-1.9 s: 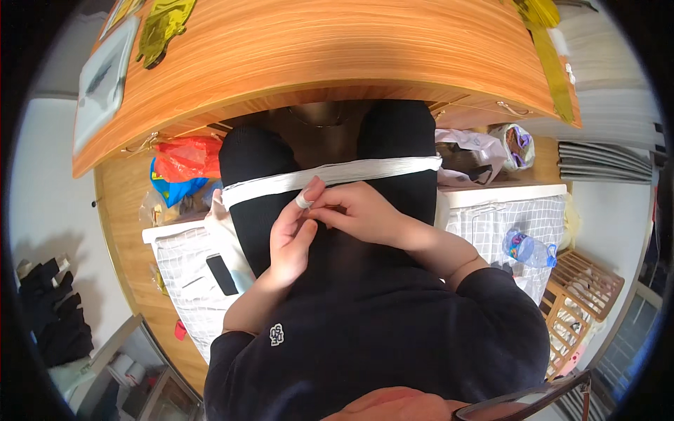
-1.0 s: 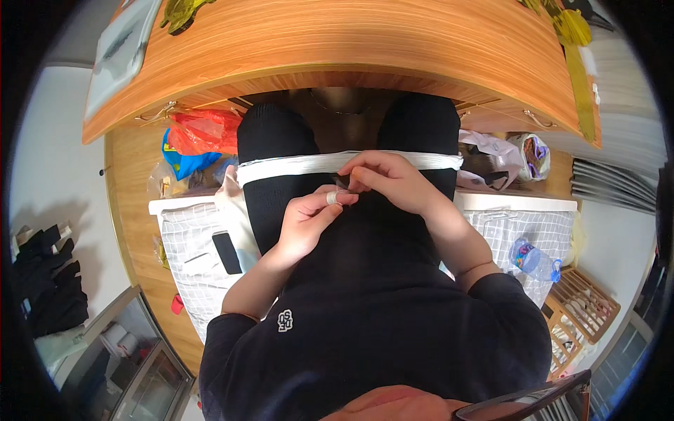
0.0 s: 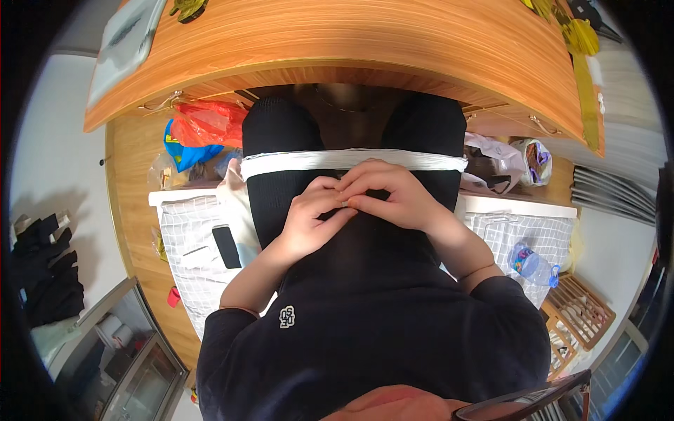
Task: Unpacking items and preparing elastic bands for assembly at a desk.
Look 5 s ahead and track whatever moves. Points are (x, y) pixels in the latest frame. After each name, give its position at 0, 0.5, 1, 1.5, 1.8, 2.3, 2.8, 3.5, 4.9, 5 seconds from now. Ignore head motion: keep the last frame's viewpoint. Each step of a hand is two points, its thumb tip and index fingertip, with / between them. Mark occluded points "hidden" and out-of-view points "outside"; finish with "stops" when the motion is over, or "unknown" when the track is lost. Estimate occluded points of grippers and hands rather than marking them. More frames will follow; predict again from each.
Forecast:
white elastic band: (349, 205) (351, 206) (352, 201) (354, 196) (349, 186) (362, 178) (612, 135) (600, 128) (603, 120) (603, 120)
left hand: (349, 213)/(354, 201) (353, 229)/(361, 211) (355, 223)/(365, 218) (351, 200)/(343, 196) (345, 194)/(336, 187) (345, 181)/(337, 171) (334, 180)/(336, 174) (338, 182)/(341, 182) (333, 149)/(337, 141) (334, 149)/(337, 141)
right hand: (354, 206)/(344, 198) (352, 215)/(357, 202) (361, 217)/(369, 207) (363, 206)/(375, 200) (366, 175)/(359, 169) (367, 180)/(363, 175) (614, 138)/(613, 136) (602, 128)/(600, 131) (357, 152)/(358, 147) (358, 152)/(360, 146)

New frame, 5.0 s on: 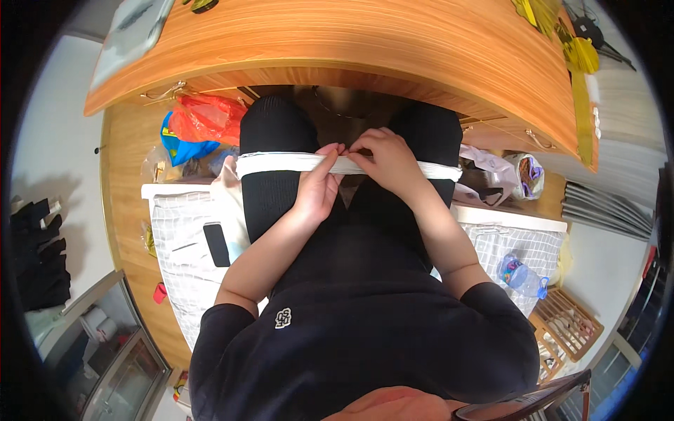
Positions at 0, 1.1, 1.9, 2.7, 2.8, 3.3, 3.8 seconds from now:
white elastic band: hidden hidden (366, 106) (345, 119) (345, 118) (352, 140) (391, 157)
left hand: (331, 152)/(335, 145) (359, 230)/(361, 214) (190, 121)/(195, 137) (134, 139)/(148, 161) (135, 139)/(149, 161) (156, 155)/(165, 165) (347, 199)/(347, 173)
right hand: (355, 156)/(357, 151) (465, 191)/(461, 191) (651, 209)/(650, 204) (642, 209)/(644, 198) (639, 207)/(640, 200) (624, 191)/(624, 178) (333, 226)/(332, 180)

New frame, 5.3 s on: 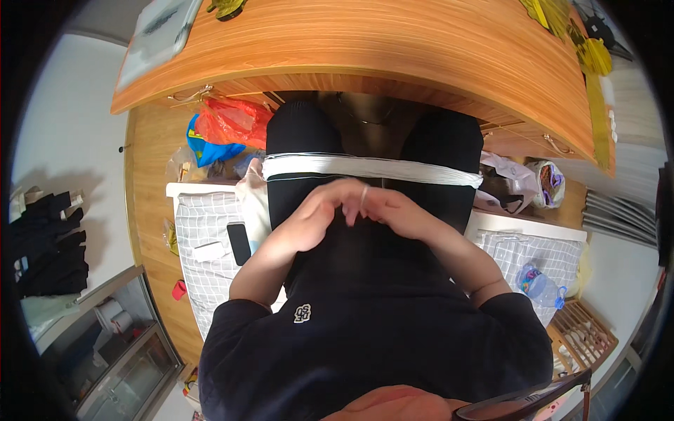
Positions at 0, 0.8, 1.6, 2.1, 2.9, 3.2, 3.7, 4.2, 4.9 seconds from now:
white elastic band: (364, 198) (341, 206) (338, 195) (346, 210) (318, 189) (322, 195) (327, 185) (368, 201) (417, 221)
left hand: (356, 200)/(362, 205) (334, 230)/(331, 217) (334, 233)/(340, 224) (327, 220)/(327, 220) (331, 227)/(327, 193) (324, 213)/(323, 199) (336, 193)/(346, 182) (377, 245)/(384, 245) (402, 216)/(401, 199)
right hand: (368, 199)/(368, 209) (357, 225)/(361, 239) (353, 235)/(359, 247) (357, 220)/(356, 237) (333, 228)/(339, 240) (332, 214)/(337, 227) (345, 195)/(352, 180) (377, 239)/(382, 228) (428, 221)/(423, 214)

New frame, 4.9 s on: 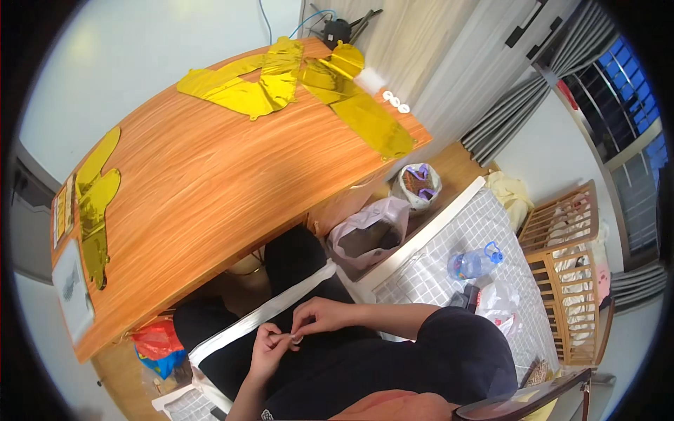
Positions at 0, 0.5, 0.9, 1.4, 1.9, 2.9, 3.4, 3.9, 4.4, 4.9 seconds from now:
white elastic band: (296, 339) (424, 117) (414, 116) stops
left hand: (289, 340)/(280, 331) (289, 332)/(290, 327) (282, 338)/(283, 335) (342, 202)/(347, 195) (370, 141)/(368, 135) (373, 133)/(367, 134) (376, 139)/(367, 134) stops
right hand: (302, 334)/(297, 332) (430, 115)/(429, 113) (416, 113)/(419, 110) (385, 157)/(381, 147) (386, 141)/(386, 140) (397, 148)/(396, 145) (394, 143)/(394, 141) (385, 140)/(392, 143) (388, 141)/(393, 137) (397, 156)/(398, 150)

